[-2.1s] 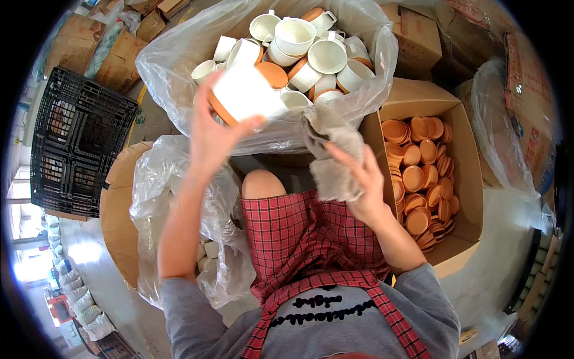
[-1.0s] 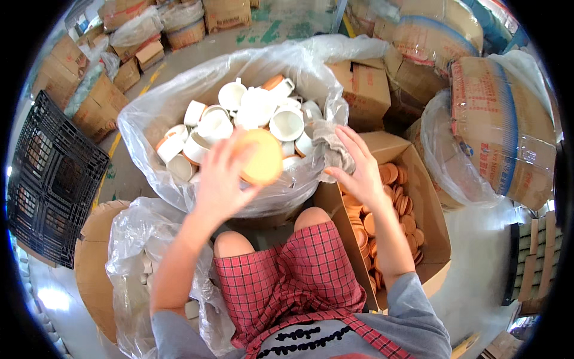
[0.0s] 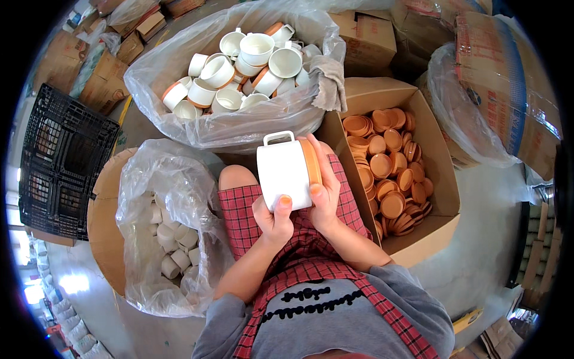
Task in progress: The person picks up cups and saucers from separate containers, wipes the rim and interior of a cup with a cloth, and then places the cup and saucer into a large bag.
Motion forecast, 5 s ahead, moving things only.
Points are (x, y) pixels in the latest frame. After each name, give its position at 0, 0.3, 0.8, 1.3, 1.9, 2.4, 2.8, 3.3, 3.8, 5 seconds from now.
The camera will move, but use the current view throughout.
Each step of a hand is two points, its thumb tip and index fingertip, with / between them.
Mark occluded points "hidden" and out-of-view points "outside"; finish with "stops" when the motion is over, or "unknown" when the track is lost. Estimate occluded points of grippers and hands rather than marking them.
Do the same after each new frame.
white cup with orange saucer: (288, 174) (284, 176) (275, 216) (270, 226) (254, 159) (233, 93) stops
white cup: hidden hidden hidden hidden hidden hidden (187, 241) (167, 229) (258, 184) (214, 110)
orange saucer: hidden hidden hidden hidden hidden hidden hidden (387, 193) (287, 176) (222, 85)
left hand: (282, 198)/(287, 185) (292, 195)/(290, 185) (287, 250)/(276, 241) (270, 250)/(266, 246) (252, 195)/(246, 178) (186, 232)/(184, 231) (196, 244)/(196, 241) (149, 239)/(152, 226) (247, 190)/(241, 178) (221, 114)/(208, 98)
right hand: (317, 184)/(310, 139) (319, 172)/(300, 140) (288, 187)/(269, 204) (277, 195)/(264, 218) (245, 172)/(242, 125) (372, 123)/(381, 109) (383, 212)/(393, 202) (392, 176)/(399, 170) (281, 206)/(281, 146) (219, 99)/(223, 69)

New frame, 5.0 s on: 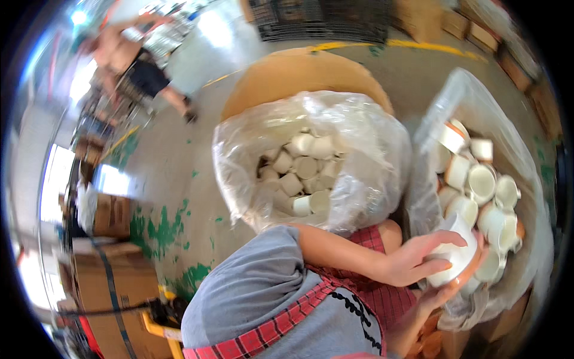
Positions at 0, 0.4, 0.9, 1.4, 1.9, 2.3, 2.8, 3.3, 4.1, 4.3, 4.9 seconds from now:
white cup: (448, 256) (449, 231) (432, 237) (434, 233) (425, 260) (412, 271) (400, 285) (397, 283) (466, 233) stops
orange saucer: (470, 263) (456, 250) (443, 254) (442, 250) (431, 280) (420, 286) (405, 302) (415, 300) (471, 229) (471, 229) hidden
left hand: (444, 267)/(460, 243) (431, 242)/(441, 215) (414, 265)/(426, 269) (422, 246)/(430, 224) (424, 267)/(428, 263) (417, 268)/(423, 266) (398, 284)/(410, 274) (372, 309)/(380, 297) (305, 223)/(309, 216) (286, 181)/(287, 178) (366, 261)/(379, 265)
right hand: (456, 288)/(485, 238) (452, 266)/(477, 232) (458, 248)/(452, 223) (439, 263)/(468, 237) (428, 292)/(459, 272) (405, 308)/(449, 290) (373, 322)/(429, 305) (414, 321)/(433, 278) outside (370, 348)/(372, 352) outside

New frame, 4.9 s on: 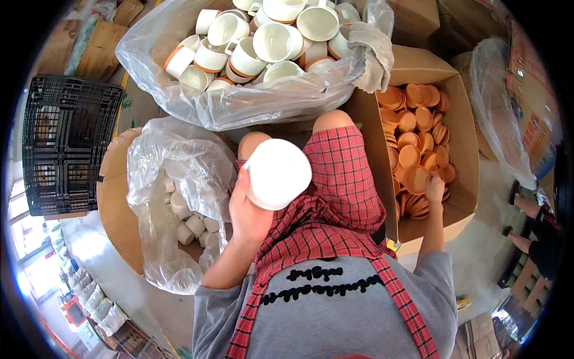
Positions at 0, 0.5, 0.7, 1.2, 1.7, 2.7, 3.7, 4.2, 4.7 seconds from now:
white cup: (277, 174) (263, 190) (282, 201) (307, 178) (297, 179) (278, 167) (271, 135) (235, 87) (203, 47)
orange saucer: hidden hidden (391, 188) (372, 180) (329, 184) (301, 170) (256, 155) hidden hidden
white cup: hidden hidden hidden hidden hidden hidden (188, 239) (231, 216) (158, 234)
left hand: (241, 171)/(260, 154) (236, 182)/(257, 162) (253, 210)/(268, 188) (294, 210)/(295, 181) (291, 211)/(293, 179) (254, 164)/(271, 151) (243, 179)/(245, 157) (225, 202)/(227, 201) (148, 247)/(147, 239)
right hand: (429, 175)/(430, 174) (396, 191)/(393, 188) (395, 186)/(392, 189) (366, 213)/(384, 149) (331, 229)/(331, 154) (300, 195)/(287, 145) (246, 184)/(238, 118) (419, 89)/(424, 78) (391, 158)/(402, 151)

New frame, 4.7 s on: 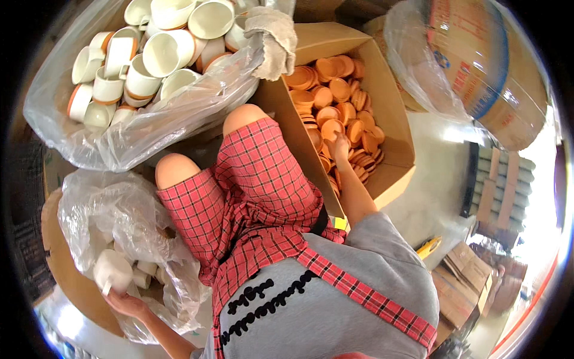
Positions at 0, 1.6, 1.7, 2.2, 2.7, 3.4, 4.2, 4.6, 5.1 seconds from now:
white cup: (113, 271) (222, 214) (223, 214) (226, 195) (216, 192) (217, 181) (133, 30) stops
orange saucer: (333, 131) (239, 212) (239, 211) (241, 193) (228, 192) (228, 188) (82, 79) hidden hidden
left hand: (109, 288)/(105, 280) (249, 229)/(242, 212) (249, 228)/(241, 209) (240, 212)/(233, 194) (229, 207)/(224, 189) (227, 201)/(224, 183) (136, 237)/(120, 232) (143, 204)/(145, 202) (112, 274)/(113, 268)
right hand: (325, 138)/(335, 129) (253, 223)/(226, 176) (254, 223)/(227, 176) (252, 200)/(227, 156) (236, 206)/(217, 163) (244, 192)/(213, 155) (104, 81)/(100, 14) (361, 105)/(361, 97) (317, 114)/(336, 105)

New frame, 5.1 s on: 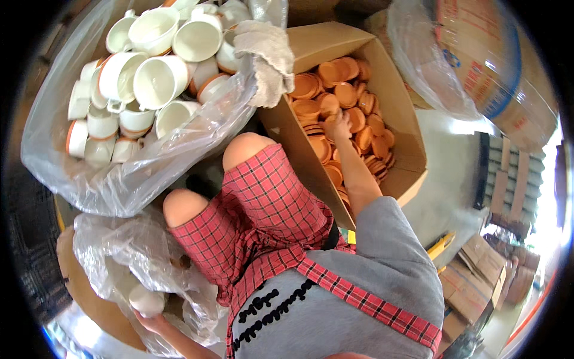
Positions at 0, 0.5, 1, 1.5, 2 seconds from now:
white cup: (146, 300) (214, 241) (220, 270) (234, 256) (226, 267)
orange saucer: (334, 124) (355, 158) (239, 257) (256, 243) (249, 258)
left hand: (135, 304)/(135, 298) (178, 253)/(178, 233) (229, 277)/(214, 267) (264, 271)/(258, 267) (248, 284)/(239, 274)
right hand: (323, 125)/(342, 113) (360, 150)/(354, 135) (248, 279)/(222, 219) (259, 242)/(228, 212) (259, 284)/(224, 222)

